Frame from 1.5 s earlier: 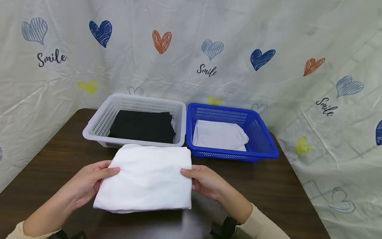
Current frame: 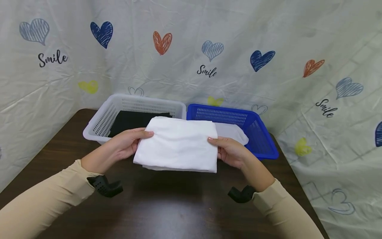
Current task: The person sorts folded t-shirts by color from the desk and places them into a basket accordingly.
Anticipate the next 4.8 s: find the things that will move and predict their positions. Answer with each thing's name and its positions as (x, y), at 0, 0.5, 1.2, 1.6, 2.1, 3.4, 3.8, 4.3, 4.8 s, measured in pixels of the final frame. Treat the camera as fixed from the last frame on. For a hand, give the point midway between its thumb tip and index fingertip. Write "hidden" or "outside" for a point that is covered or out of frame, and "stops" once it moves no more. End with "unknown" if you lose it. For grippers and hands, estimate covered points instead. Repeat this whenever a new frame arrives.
folded white t-shirt: (178, 144) (187, 136) (203, 126) (212, 121) (217, 120) (224, 122) (226, 124) (226, 127) (225, 130)
left hand: (158, 131) (169, 124) (186, 114) (195, 111) (202, 110) (210, 114) (211, 117) (212, 119) (212, 122)
right hand: (211, 140) (221, 132) (234, 122) (242, 118) (247, 117) (250, 118) (250, 120) (249, 122) (248, 126)

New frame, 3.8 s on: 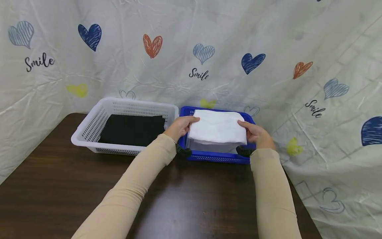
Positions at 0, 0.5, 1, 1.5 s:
folded white t-shirt: (218, 127) (218, 129) (218, 133) (217, 136)
right hand: (242, 122) (241, 125) (241, 128) (239, 130)

